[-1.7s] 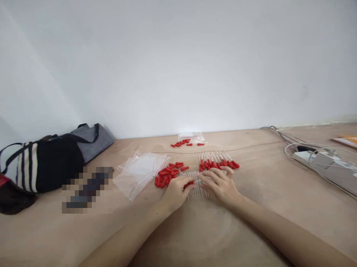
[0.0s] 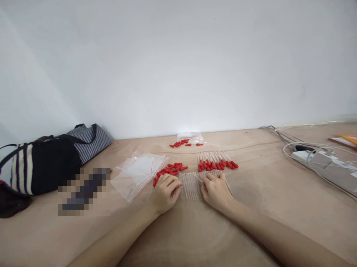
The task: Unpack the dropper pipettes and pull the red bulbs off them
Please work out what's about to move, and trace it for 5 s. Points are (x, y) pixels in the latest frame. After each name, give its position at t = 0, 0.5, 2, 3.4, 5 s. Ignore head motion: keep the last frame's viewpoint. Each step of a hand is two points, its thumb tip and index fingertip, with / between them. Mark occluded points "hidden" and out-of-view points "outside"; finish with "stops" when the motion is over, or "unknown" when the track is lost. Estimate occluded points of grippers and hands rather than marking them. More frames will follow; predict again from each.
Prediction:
red rubber bulb: (235, 165) hidden (185, 184) (154, 178) hidden
clear glass pipette tube: hidden hidden (198, 181) (230, 182) hidden
left hand: (181, 185)/(182, 187) (187, 197)/(187, 196) (190, 184)/(189, 184) (156, 178)/(156, 177) (182, 183)/(186, 182)
right hand: (206, 184)/(200, 180) (222, 164)/(221, 166) (207, 186)/(203, 185) (231, 176)/(228, 179) unknown

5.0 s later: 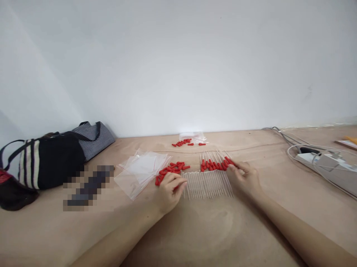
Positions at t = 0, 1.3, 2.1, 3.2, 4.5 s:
red rubber bulb: hidden (183, 189) (164, 167) hidden hidden
clear glass pipette tube: hidden (214, 186) (230, 183) hidden hidden
red rubber bulb: hidden (238, 166) (238, 166) (238, 165) (195, 190)
clear glass pipette tube: hidden (230, 157) (230, 157) (230, 157) (203, 190)
left hand: (185, 182)/(188, 181) (183, 189)/(186, 190) (162, 167)/(164, 167) (178, 188)/(183, 190) (194, 191)/(195, 190)

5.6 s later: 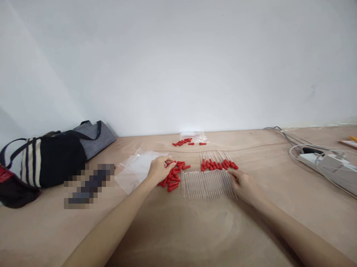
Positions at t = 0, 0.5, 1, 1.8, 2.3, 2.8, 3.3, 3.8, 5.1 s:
red rubber bulb: (235, 165) (235, 165) (235, 165) (232, 163) (229, 160) (197, 173) (193, 190) (181, 184) hidden
clear glass pipette tube: (228, 156) (228, 156) (228, 156) (227, 155) (225, 150) (207, 165) (199, 190) (216, 185) (231, 179)
left hand: (174, 163)/(173, 163) (185, 203)/(191, 187) unknown
right hand: (230, 175)/(223, 176) (234, 179)/(227, 178) (230, 178)/(226, 174) (236, 165)/(235, 168) (231, 163)/(229, 165) (215, 178)/(212, 173) (206, 190)/(196, 188) (219, 183)/(211, 181) (231, 173)/(225, 172)

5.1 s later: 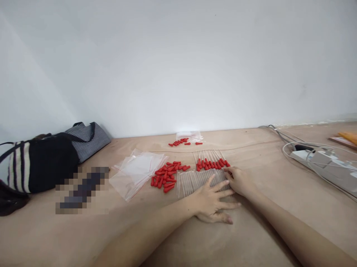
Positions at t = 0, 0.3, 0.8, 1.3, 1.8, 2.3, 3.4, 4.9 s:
red rubber bulb: (227, 164) (227, 164) (227, 163) (228, 158) (202, 174) (191, 185) (177, 177) hidden
clear glass pipette tube: (221, 156) (221, 156) (222, 155) (224, 149) (214, 168) (198, 185) (219, 171) hidden
left hand: (232, 225)/(240, 208) (229, 214)/(237, 197) (211, 218)/(216, 214) (198, 193)/(204, 191) (199, 173)/(203, 176) (191, 187)/(193, 183) (176, 175)/(179, 174) (181, 193)/(185, 191)
right hand: (227, 173)/(222, 172) (227, 171)/(222, 171) (227, 161)/(229, 163) (228, 158)/(227, 163) (206, 177)/(206, 183) (201, 185)/(194, 183) (222, 172)/(218, 174) (225, 162)/(224, 164)

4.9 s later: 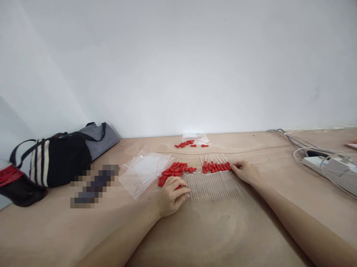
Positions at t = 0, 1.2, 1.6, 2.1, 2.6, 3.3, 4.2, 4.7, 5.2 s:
red rubber bulb: (232, 167) (192, 185) (198, 187) (198, 191) (180, 164) hidden hidden hidden hidden
clear glass pipette tube: (225, 159) (200, 186) (204, 187) (205, 191) (237, 179) (239, 184) hidden hidden hidden
red rubber bulb: hidden (231, 166) (231, 166) (231, 166) (231, 166) (231, 166) (224, 162) (203, 173) (200, 184)
clear glass pipette tube: hidden (224, 158) (224, 158) (224, 158) (224, 158) (224, 158) (219, 153) (210, 165) (205, 184)
left hand: (187, 194)/(191, 192) (192, 185)/(193, 185) (198, 188)/(199, 185) (193, 188)/(196, 190) (185, 163)/(187, 163) (178, 175)/(179, 177) (186, 180)/(189, 180) (203, 175)/(203, 173) (198, 186)/(201, 186)
right hand: (231, 165)/(230, 167) (206, 186)/(203, 181) (208, 187)/(202, 187) (210, 190)/(203, 190) (236, 171)/(234, 173) (235, 174)/(232, 175) (223, 161)/(225, 169) (205, 175)/(207, 184) (207, 185)/(202, 182)

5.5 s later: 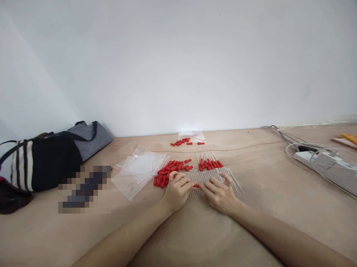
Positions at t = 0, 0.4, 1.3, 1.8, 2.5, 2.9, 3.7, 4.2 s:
red rubber bulb: (196, 186) (197, 188) (187, 159) hidden hidden hidden hidden hidden
clear glass pipette tube: (202, 186) (203, 188) (233, 178) (234, 178) (235, 179) hidden hidden hidden
dropper pipette with red bulb: hidden hidden (218, 161) (218, 161) (218, 161) (218, 161) (198, 165) (198, 181)
left hand: (196, 186)/(198, 184) (194, 186)/(198, 188) (189, 161)/(188, 159) (175, 179)/(177, 181) (175, 179)/(177, 180) (175, 179)/(177, 181) (199, 179)/(197, 173) (191, 182)/(195, 178)
right hand: (208, 187)/(201, 186) (208, 189)/(202, 189) (231, 171)/(228, 172) (230, 169)/(229, 170) (232, 169)/(231, 170) (224, 161)/(226, 165) (198, 161)/(199, 170) (207, 183)/(205, 179)

